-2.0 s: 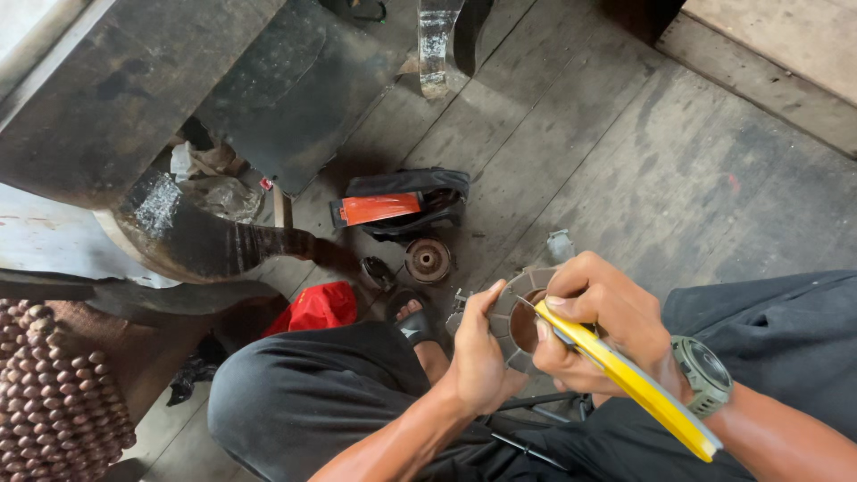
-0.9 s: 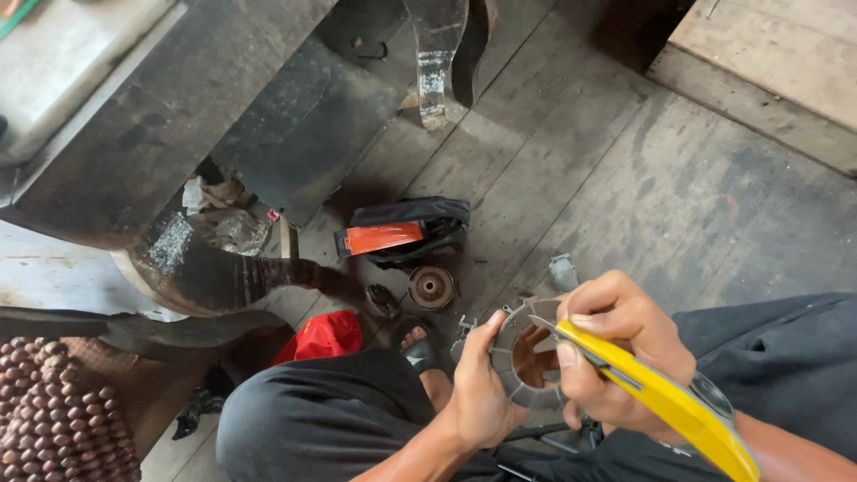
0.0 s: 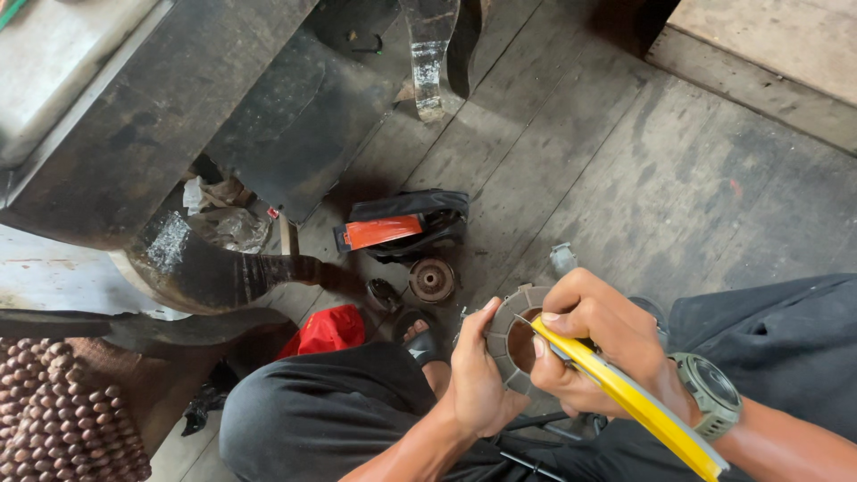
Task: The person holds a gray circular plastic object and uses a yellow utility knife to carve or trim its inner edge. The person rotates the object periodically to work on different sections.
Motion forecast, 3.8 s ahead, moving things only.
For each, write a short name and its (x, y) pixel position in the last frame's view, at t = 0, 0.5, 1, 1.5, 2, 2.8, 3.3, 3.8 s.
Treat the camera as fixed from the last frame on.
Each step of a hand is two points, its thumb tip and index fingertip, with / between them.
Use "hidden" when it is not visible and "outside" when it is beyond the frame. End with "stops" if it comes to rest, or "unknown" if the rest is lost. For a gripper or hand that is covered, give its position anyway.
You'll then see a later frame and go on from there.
yellow utility knife: (629, 392) (623, 390) (619, 388) (618, 391) (610, 388) (615, 389) (622, 390) (623, 394)
left hand: (503, 300)/(571, 305) (502, 302)/(564, 306) (505, 304)/(570, 319) (504, 301)/(562, 312) (505, 304)/(566, 323) (504, 301)/(566, 312) (503, 302)/(571, 315) (503, 301)/(572, 317)

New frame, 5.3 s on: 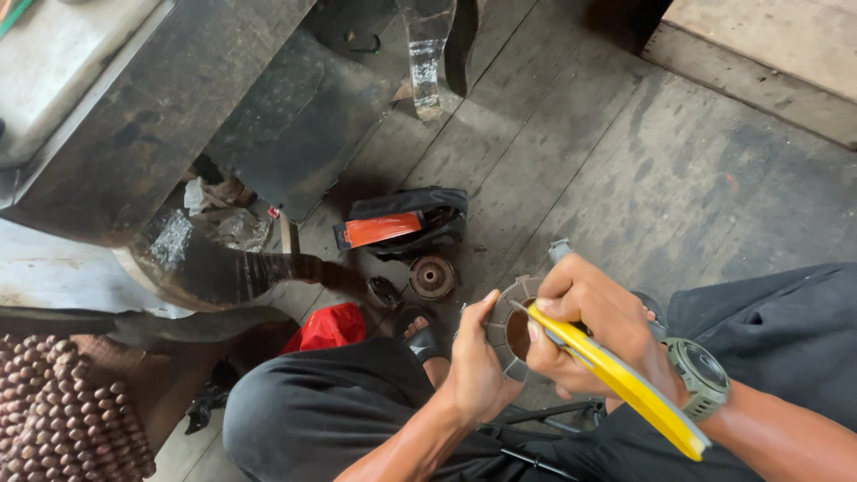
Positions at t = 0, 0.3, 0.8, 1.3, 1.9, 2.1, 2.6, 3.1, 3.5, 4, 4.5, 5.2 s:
yellow utility knife: (619, 375) (620, 378) (672, 350) (633, 372) (622, 371) (618, 375) (608, 382) stops
right hand: (533, 317)/(547, 315) (533, 314)/(549, 315) (573, 312)/(595, 294) (536, 318)/(543, 311) (533, 316)/(544, 311) (530, 320)/(541, 312) (530, 325)/(536, 321) (528, 321)/(536, 319) (526, 325)/(537, 324) (530, 324)/(542, 325) (527, 324)/(536, 320) (526, 328)/(535, 319)

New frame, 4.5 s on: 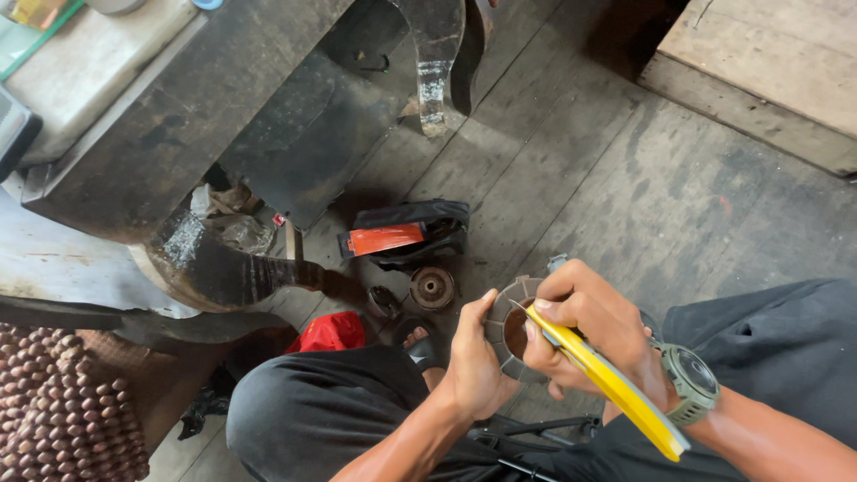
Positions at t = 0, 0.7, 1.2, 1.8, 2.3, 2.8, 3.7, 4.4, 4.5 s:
yellow utility knife: (607, 378) (605, 382) (610, 382) (616, 382) (620, 381) (622, 386) (617, 378) (678, 357) (672, 358)
right hand: (530, 324)/(538, 319) (528, 329)/(537, 319) (530, 330)/(539, 322) (533, 327)/(547, 325) (535, 323)/(549, 321) (535, 331)/(550, 329) (537, 318)/(548, 318) (588, 310)/(600, 287) (581, 310)/(598, 290)

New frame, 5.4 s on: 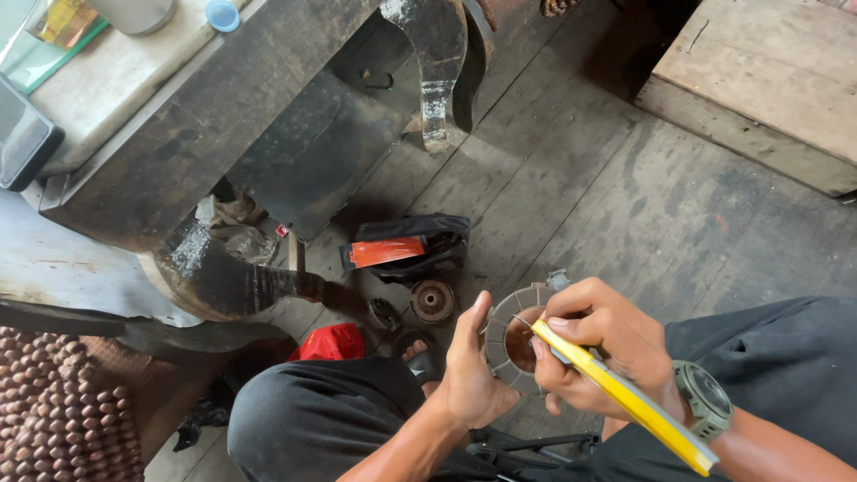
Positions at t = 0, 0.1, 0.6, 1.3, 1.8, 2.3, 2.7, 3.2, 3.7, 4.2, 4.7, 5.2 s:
yellow utility knife: (624, 391) (620, 392) (614, 392) (605, 395) (636, 353) (604, 365) (591, 373) (587, 380) (582, 384) (578, 387) (576, 383) (571, 375)
left hand: (491, 294)/(577, 320) (492, 295)/(577, 323) (493, 294)/(571, 318) (500, 296)/(563, 319) (491, 286)/(524, 335) (479, 283)/(546, 315) (479, 286)/(547, 319) (477, 286)/(552, 308) (485, 287)/(557, 307) (484, 287)/(576, 296) (486, 292)/(564, 318) (488, 290)/(559, 328)
right hand: (536, 336)/(553, 337) (535, 336)/(552, 337) (533, 339)/(549, 337) (532, 337)/(543, 338) (547, 313)/(574, 306) (534, 331)/(544, 318) (530, 336)/(538, 323) (534, 351)/(540, 331) (529, 353)/(536, 334) (524, 358)/(536, 335) (529, 353)/(534, 331) (529, 348)/(529, 322)

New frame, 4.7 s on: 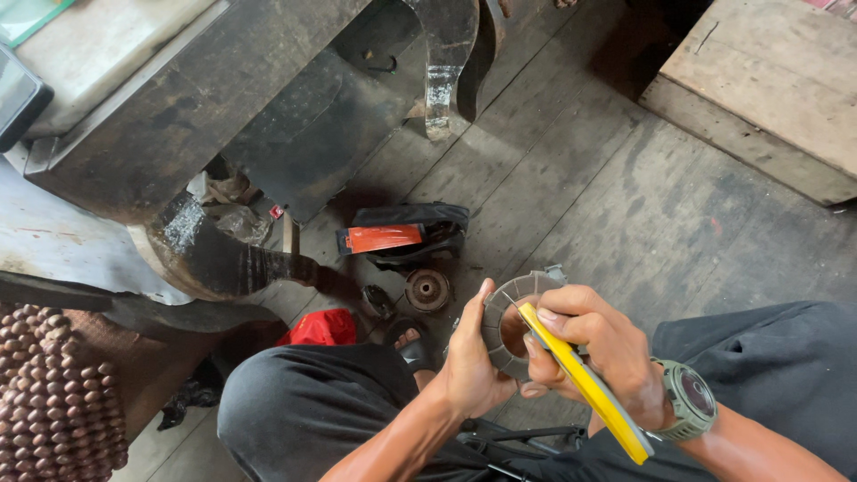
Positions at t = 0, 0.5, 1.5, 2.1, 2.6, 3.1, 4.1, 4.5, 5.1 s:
yellow utility knife: (584, 378) (580, 370) (604, 390) (603, 388) (592, 374) (615, 390) (600, 385) (603, 388) (607, 388)
left hand: (493, 282)/(571, 312) (495, 280)/(565, 322) (494, 281)/(559, 315) (499, 280)/(577, 313) (501, 281)/(555, 334) (496, 279)/(566, 314) (501, 282)/(566, 321) (503, 283)/(566, 325) (507, 284)/(570, 328)
right hand: (536, 346)/(544, 323) (537, 341)/(540, 315) (538, 348)/(559, 337) (539, 337)/(551, 328) (532, 326)/(548, 313) (543, 333)/(562, 331) (536, 326)/(550, 322) (537, 330)/(548, 320) (541, 326)/(554, 324)

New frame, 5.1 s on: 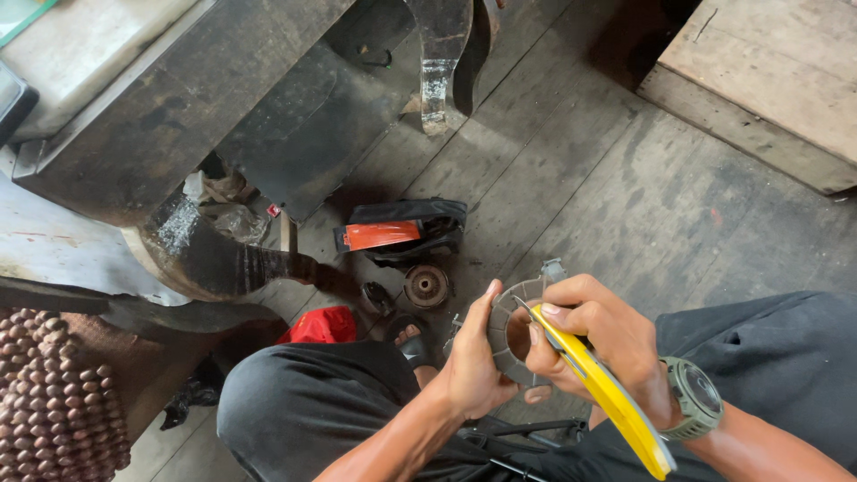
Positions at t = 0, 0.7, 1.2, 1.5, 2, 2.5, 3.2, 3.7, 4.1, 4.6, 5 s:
yellow utility knife: (603, 386) (622, 398) (617, 398) (621, 398) (618, 390) (621, 397) (626, 394) (628, 398) (627, 397) (623, 398) (617, 398)
right hand: (536, 323)/(549, 321) (552, 327)/(558, 333) (546, 328)/(553, 326) (547, 327)/(558, 330) (543, 324)/(555, 322) (547, 324)/(558, 330) (548, 324)/(562, 328) (548, 335)/(563, 333) (549, 339)/(561, 332) (544, 336)/(557, 334) (542, 334)/(553, 327)

